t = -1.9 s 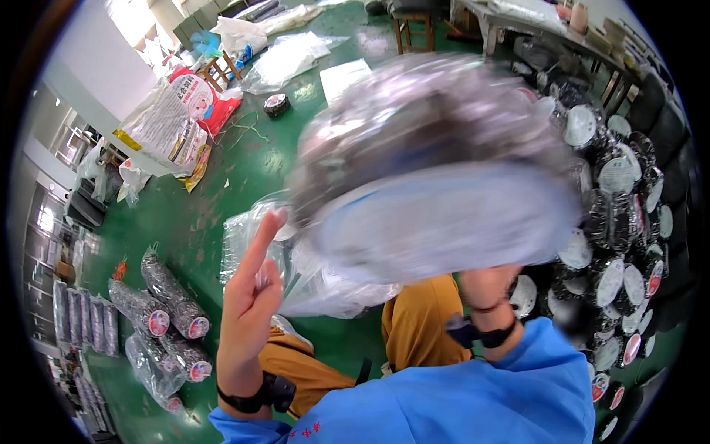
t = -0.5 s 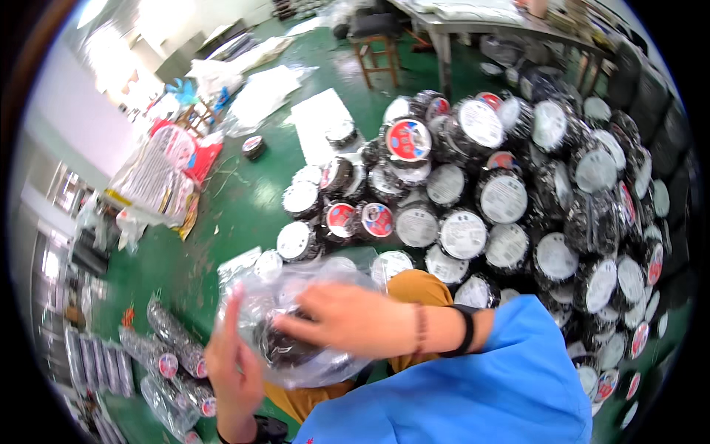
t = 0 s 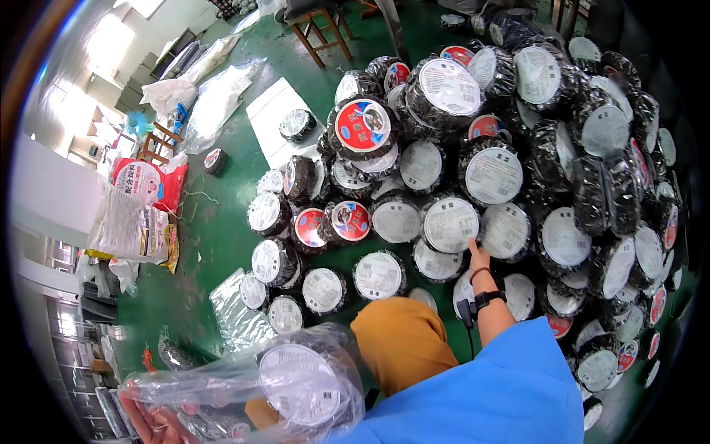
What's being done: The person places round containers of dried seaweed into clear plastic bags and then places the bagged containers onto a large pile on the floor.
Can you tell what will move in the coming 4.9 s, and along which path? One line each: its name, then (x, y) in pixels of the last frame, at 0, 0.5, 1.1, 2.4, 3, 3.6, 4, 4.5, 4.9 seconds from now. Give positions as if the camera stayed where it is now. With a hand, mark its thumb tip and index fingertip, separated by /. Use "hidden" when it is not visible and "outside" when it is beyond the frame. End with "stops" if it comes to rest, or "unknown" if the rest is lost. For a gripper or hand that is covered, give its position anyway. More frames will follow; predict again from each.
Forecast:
clear plastic bag: (250, 388) (253, 387) outside outside (261, 432) outside outside outside (235, 431)
round seaweed pack: (450, 224) (428, 216) outside hidden hidden hidden hidden hidden hidden
round seaweed pack: (607, 196) (607, 196) (607, 196) (607, 196) (599, 197) (472, 143) (242, 374) outside outside
round seaweed pack: (438, 261) (438, 261) (438, 261) (438, 261) (438, 261) hidden hidden hidden (416, 252)
left hand: (168, 422)/(118, 395) (175, 412)/(130, 372) outside outside outside/(129, 438) outside outside unknown
right hand: (467, 235)/(474, 232) (446, 242)/(444, 224) (287, 424)/(287, 413) outside (560, 241)/(616, 194) unknown

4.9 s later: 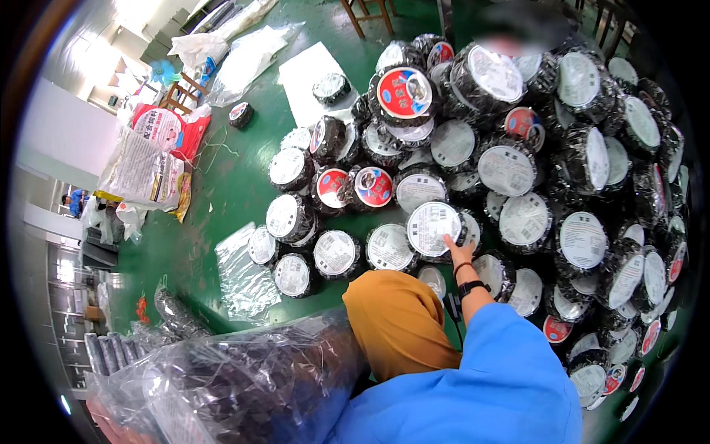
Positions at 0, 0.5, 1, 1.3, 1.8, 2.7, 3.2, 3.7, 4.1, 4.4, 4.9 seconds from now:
clear plastic bag: (227, 383) (195, 386) outside outside outside outside outside (246, 439) outside outside outside
round seaweed pack: (177, 400) (194, 394) hidden hidden hidden hidden hidden hidden hidden hidden hidden
round seaweed pack: (435, 230) (433, 202) (160, 392) (157, 388) (163, 400) (190, 398) (233, 389) (291, 404) (262, 414) (245, 422) (251, 402)
left hand: (130, 425)/(93, 384) (132, 412)/(94, 367) outside/(104, 405) outside outside outside outside (228, 441)/(197, 423) (179, 439)/(190, 435) (179, 429)/(196, 433) (176, 420)/(182, 420)
right hand: (442, 236)/(471, 237) (452, 201)/(451, 200) unknown

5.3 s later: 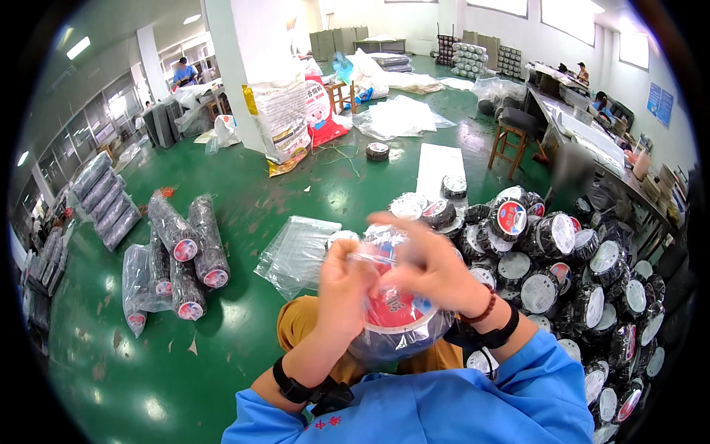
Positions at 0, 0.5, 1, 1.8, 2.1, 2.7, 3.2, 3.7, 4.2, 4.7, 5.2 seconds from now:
clear plastic bag: (394, 302) (400, 307) (399, 305) (394, 308) (389, 304) (401, 352) (384, 348) (390, 319) (393, 316) (389, 310) (387, 307)
round seaweed pack: (394, 297) (401, 304) (398, 299) (387, 303) (382, 296) (388, 355) (368, 350) (384, 317) (391, 314) (386, 310) (384, 305)
left hand: (370, 253)/(369, 254) (378, 262)/(394, 271) (407, 273)/(421, 284) (385, 277)/(393, 266) (380, 272)/(377, 274) (375, 383)/(363, 389) (332, 367)/(329, 376) (385, 310)/(380, 301) (395, 310)/(389, 300) (384, 296)/(368, 291) (365, 280)/(367, 274)
right hand: (399, 251)/(384, 235) (397, 294)/(379, 271) (389, 270)/(381, 262) (388, 304)/(392, 274) (387, 264)/(394, 266) (420, 373)/(421, 366) (418, 338)/(423, 342) (387, 294)/(377, 270) (403, 286)/(399, 279) (404, 292)/(398, 271) (386, 283)/(378, 267)

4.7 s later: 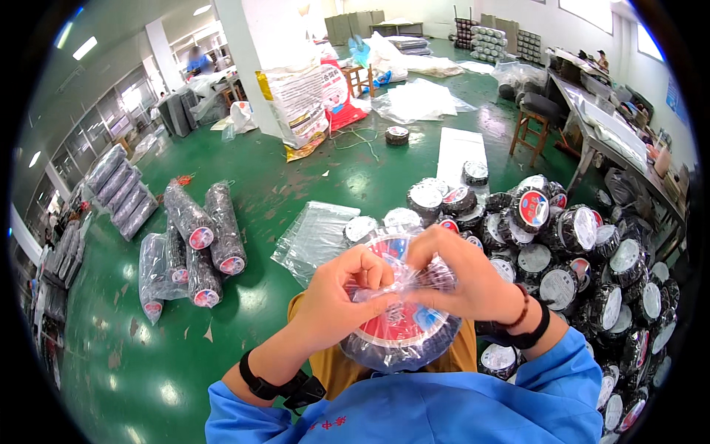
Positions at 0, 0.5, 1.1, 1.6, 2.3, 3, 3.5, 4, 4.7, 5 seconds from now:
clear plastic bag: (399, 309) (396, 306) (433, 310) (212, 183) (271, 172) stops
round seaweed pack: (399, 305) (397, 300) (428, 302) (169, 180) (293, 183) stops
clear plastic bag: hidden hidden (311, 232) (311, 232) (317, 237) (317, 203) (376, 268) (408, 308) (409, 319) (423, 294)
left hand: (393, 297)/(376, 291) (374, 279)/(375, 272) (393, 292)/(386, 264) (163, 162)/(164, 171) (319, 284)/(317, 272) (338, 229)/(342, 224) (383, 268)/(388, 265) (397, 301)/(399, 302) (393, 297)/(393, 300) (372, 314)/(369, 308)
right hand: (415, 292)/(408, 270) (396, 283)/(388, 265) (413, 243)/(415, 230) (430, 239)/(430, 240) (413, 288)/(417, 289) (375, 260)/(376, 258) (388, 287)/(406, 280) (402, 326)/(413, 315) (421, 301)/(432, 309) (482, 253)/(484, 251)

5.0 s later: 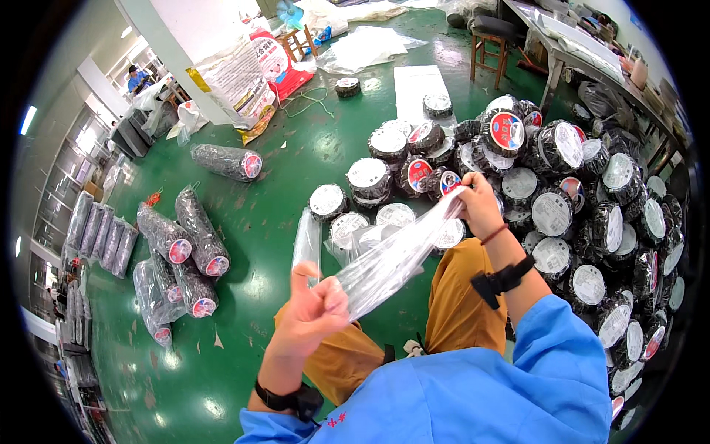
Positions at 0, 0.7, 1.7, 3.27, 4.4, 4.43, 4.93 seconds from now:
clear plastic bag: (388, 261) (372, 283) (382, 173) (367, 221) (447, 199) (447, 204) (456, 290)
round seaweed pack: (551, 213) (551, 213) (551, 213) (466, 266) (480, 167) (484, 172) (491, 273)
left hand: (334, 298)/(330, 292) (292, 269)/(289, 265) (347, 276)/(344, 269) (376, 280)/(371, 255) (436, 253)/(431, 252) (446, 265)/(446, 268) (407, 265)/(411, 269)
right hand: (454, 193)/(455, 190) (402, 201)/(392, 189) (503, 196)/(509, 183) (498, 265)/(466, 256) (466, 212)/(478, 193) (467, 217)/(481, 197) (441, 286)/(432, 280)

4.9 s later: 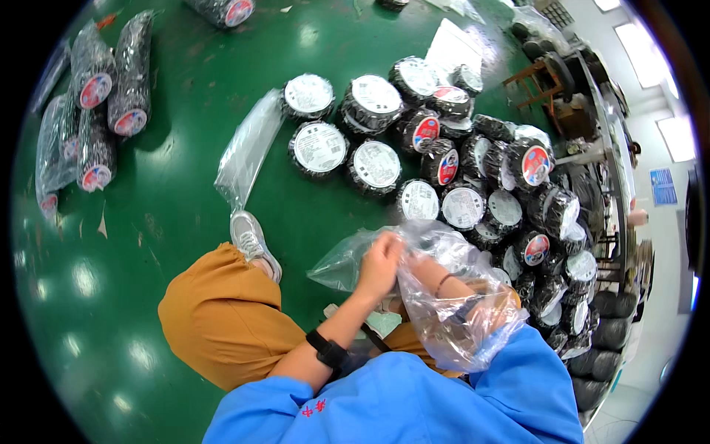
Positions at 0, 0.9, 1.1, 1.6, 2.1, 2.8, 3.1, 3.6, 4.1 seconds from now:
clear plastic bag: (427, 289) (413, 272) (410, 258) (398, 273) (442, 251) (455, 188) (483, 207) (464, 235) (451, 224)
round seaweed pack: (413, 253) (383, 244) (386, 237) (373, 248) hidden hidden hidden hidden hidden
round seaweed pack: (531, 165) (531, 165) (531, 165) (531, 165) (531, 165) (514, 156) (486, 190) (433, 222) (458, 215)
round seaweed pack: (562, 214) (562, 214) (562, 214) (562, 214) (562, 214) (562, 214) (562, 214) (562, 214) (488, 248)
left hand: (401, 243)/(402, 249) (398, 245)/(402, 224) (414, 257)/(420, 236) (388, 273)/(389, 271) (423, 210)/(429, 202) (441, 173)/(446, 153) (472, 174)/(484, 140) (446, 232)/(458, 202) (435, 201)/(444, 180)
right hand: (403, 269)/(394, 257) (388, 273)/(400, 235) (382, 265)/(396, 224) (358, 265)/(355, 241) (418, 267)/(406, 264) (522, 176)/(516, 175) (498, 230)/(503, 196) (421, 266)/(410, 264) (494, 257)/(504, 246)

